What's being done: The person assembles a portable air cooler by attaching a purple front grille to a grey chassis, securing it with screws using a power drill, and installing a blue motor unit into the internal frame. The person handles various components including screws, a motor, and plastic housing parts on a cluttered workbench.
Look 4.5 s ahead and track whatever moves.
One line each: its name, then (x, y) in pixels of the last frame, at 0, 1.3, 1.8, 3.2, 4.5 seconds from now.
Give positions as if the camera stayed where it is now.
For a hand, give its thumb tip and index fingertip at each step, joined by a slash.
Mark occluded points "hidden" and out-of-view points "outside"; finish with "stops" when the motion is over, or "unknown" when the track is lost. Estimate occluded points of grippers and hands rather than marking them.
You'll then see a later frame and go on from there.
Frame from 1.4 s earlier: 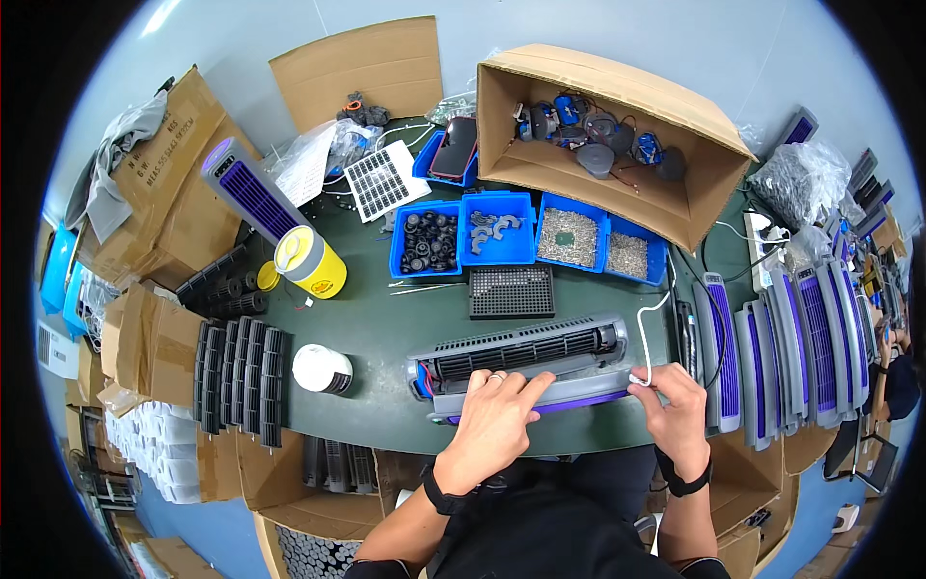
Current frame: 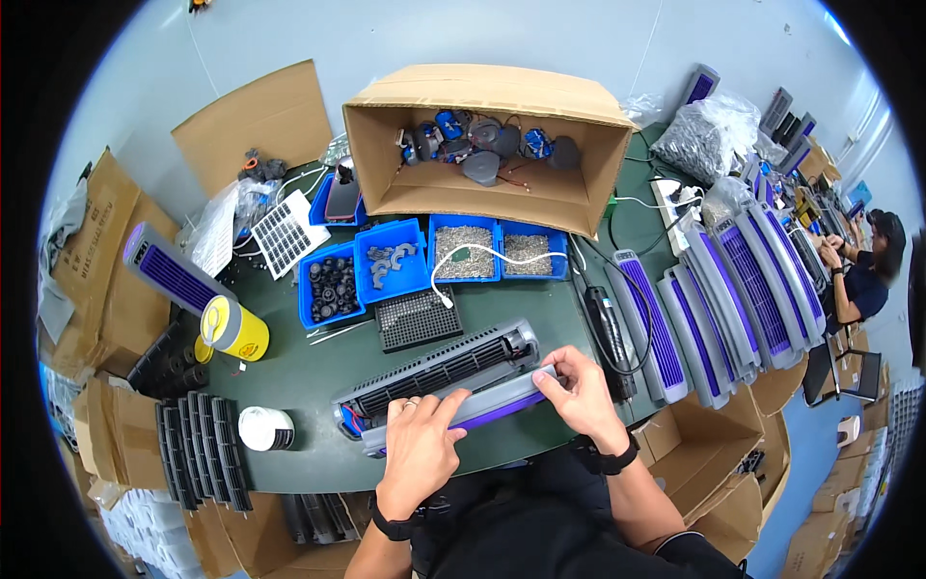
purple grille front cover with grey frame: (477, 404) (481, 424) (480, 425) (572, 370) (797, 291)
grey vented cooler chassis: (437, 373) (437, 373) (437, 373) (484, 384) (598, 392)
left hand: (460, 430)/(465, 395) (471, 442)/(481, 401) (473, 440)/(481, 401) (421, 427)/(444, 348) (621, 452)/(628, 343)
right hand: (536, 376)/(545, 368) (555, 398)/(549, 391) (558, 398)/(552, 391) (555, 422)/(540, 378) (803, 336)/(781, 274)

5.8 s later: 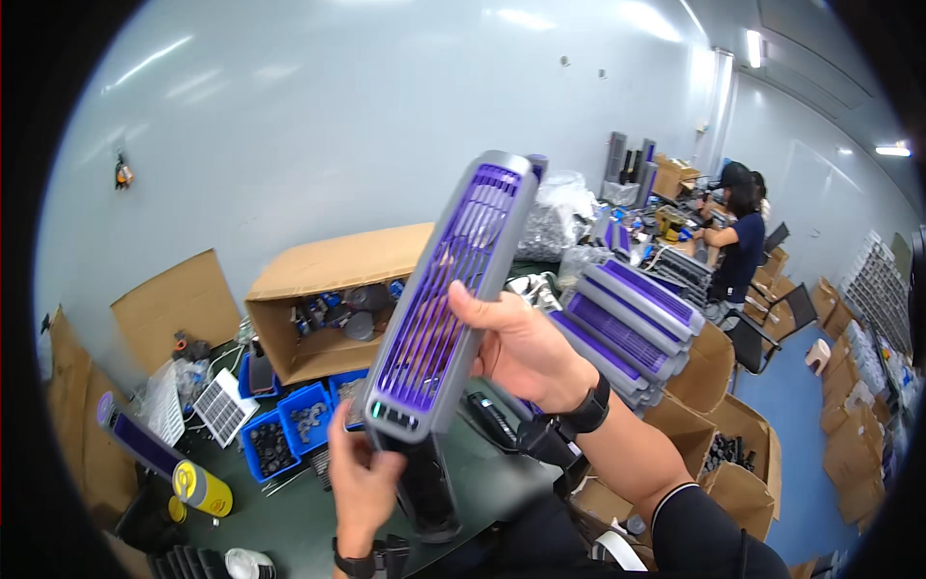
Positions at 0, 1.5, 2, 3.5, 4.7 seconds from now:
purple grille front cover with grey frame: (451, 297) (352, 409) (390, 433) (363, 498) (355, 512)
grey vented cooler chassis: (420, 485) (387, 522) (372, 521) (336, 527) (348, 538)
left hand: (400, 451)/(346, 406) (342, 519)/(275, 449) (362, 567)/(297, 473) (369, 554)/(289, 469) (322, 539)/(290, 497)
right hand: (457, 286)/(424, 297) (379, 522)/(311, 471) (412, 483)/(339, 407) (402, 558)/(335, 456) (415, 557)/(367, 475)

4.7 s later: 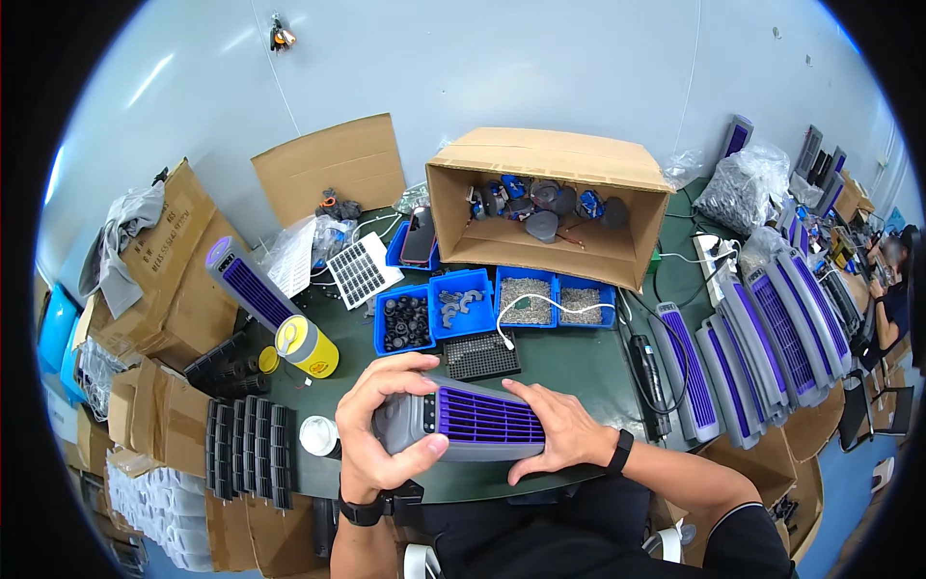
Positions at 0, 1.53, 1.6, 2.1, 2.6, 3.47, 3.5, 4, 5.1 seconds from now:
purple grille front cover with grey frame: (485, 420) (526, 453) (525, 458) hidden hidden hidden hidden hidden hidden
grey vented cooler chassis: (456, 441) (511, 481) (511, 484) (526, 427) (527, 419) stops
left hand: (441, 444)/(424, 387) (383, 417)/(396, 403) (389, 424)/(398, 408) (437, 384)/(439, 409) (447, 382)/(443, 401) (435, 395)/(435, 396) (433, 393)/(430, 393) (531, 319)/(527, 318) (537, 421)/(545, 417)
right hand: (512, 483)/(508, 381) (589, 531)/(606, 453) (596, 529)/(610, 453) (600, 379)/(589, 388) (594, 366)/(585, 386) (605, 362)/(608, 359) (607, 363)/(612, 355) (611, 424)/(621, 402) (589, 440)/(599, 422)

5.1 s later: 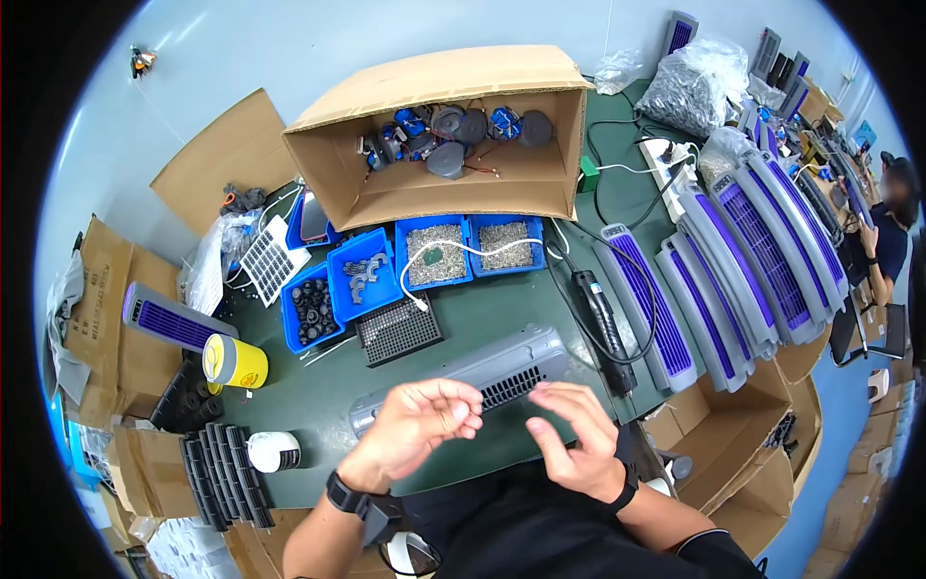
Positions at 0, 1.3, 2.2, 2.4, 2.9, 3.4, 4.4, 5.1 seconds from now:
pinch of small screws: (466, 417) (498, 422) (506, 432) (503, 436) (498, 431) (471, 434) (445, 452) (438, 460)
left hand: (463, 407)/(474, 399) (498, 418)/(495, 400) (503, 424)/(502, 412) (500, 431)/(499, 416) (493, 424)/(491, 414) (464, 432)/(466, 423) (440, 448)/(434, 433) (436, 456)/(429, 441)
right hand: (532, 419)/(539, 399) (512, 427)/(506, 417) (557, 380)/(559, 376) (557, 380)/(559, 373) (509, 437)/(506, 431) (485, 441)/(477, 435) (452, 454)/(446, 447) (441, 464)/(438, 460)

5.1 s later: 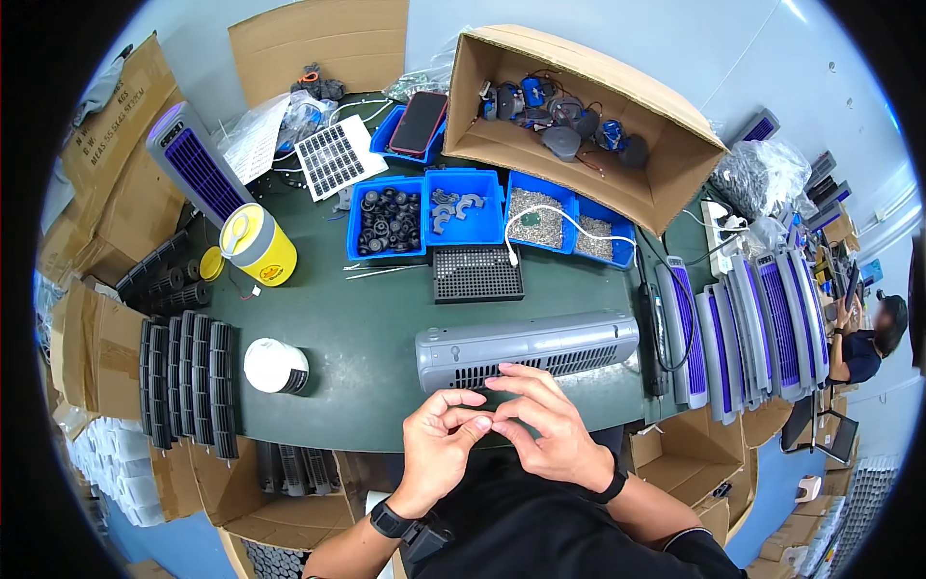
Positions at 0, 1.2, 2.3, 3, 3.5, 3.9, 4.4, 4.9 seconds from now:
black electric screwdriver: (654, 339) (654, 339) (654, 339) (654, 339) (654, 339) (654, 339) (652, 320) (678, 351)
pinch of small screws: (491, 420) (433, 323) (438, 333) (510, 319) hidden hidden hidden hidden
left hand: (484, 416)/(479, 398) (435, 320)/(427, 291) (436, 334)/(432, 302) (504, 317)/(517, 280) (515, 324)/(539, 281) (531, 239)/(543, 230) (520, 235)/(524, 231) (528, 223)/(538, 214)
right hand: (497, 424)/(500, 419) (580, 395)/(588, 395) (575, 395)/(585, 393) (573, 395)/(583, 394) (570, 398)/(581, 397) (576, 401)/(585, 400) (625, 351)/(654, 316) (657, 373)/(675, 335)

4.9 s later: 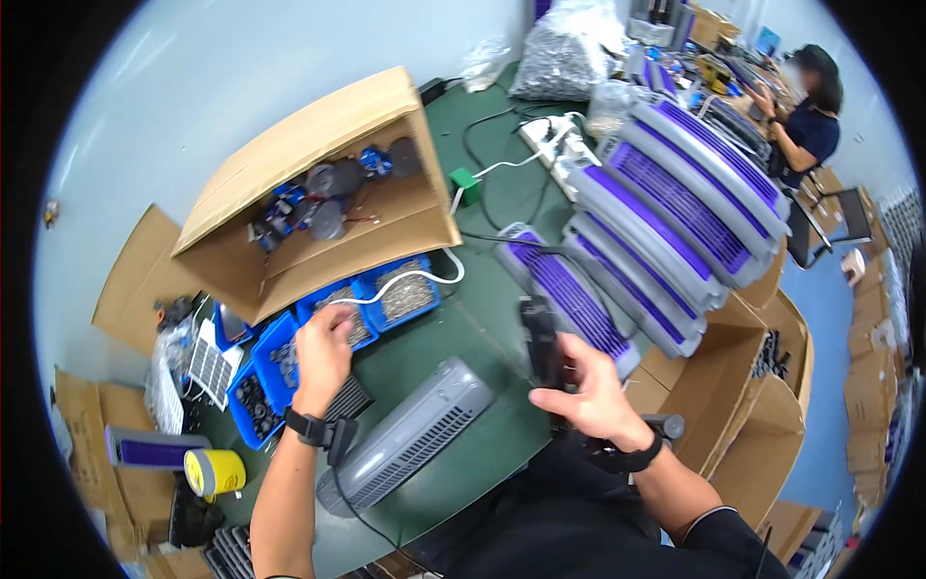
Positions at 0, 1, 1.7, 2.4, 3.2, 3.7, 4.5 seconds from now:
grey vented cooler chassis: (408, 437) (408, 437) (421, 435) (418, 434) (451, 414) (454, 408) (477, 382)
black electric screwdriver: (544, 355) (560, 383) (450, 372) (465, 390) (445, 384) (468, 412) (442, 494)
left hand: (346, 326)/(349, 311) (429, 395)/(415, 359) (380, 478)/(351, 449) (379, 477)/(352, 447) (419, 440)/(398, 415) (420, 440)/(402, 417) (407, 429)/(409, 411)
right hand: (534, 393)/(538, 332) (525, 414)/(526, 367) (405, 404)/(428, 379) (427, 415)/(436, 397) (403, 406)/(422, 397) (420, 436)/(433, 419) (412, 512)/(413, 477)

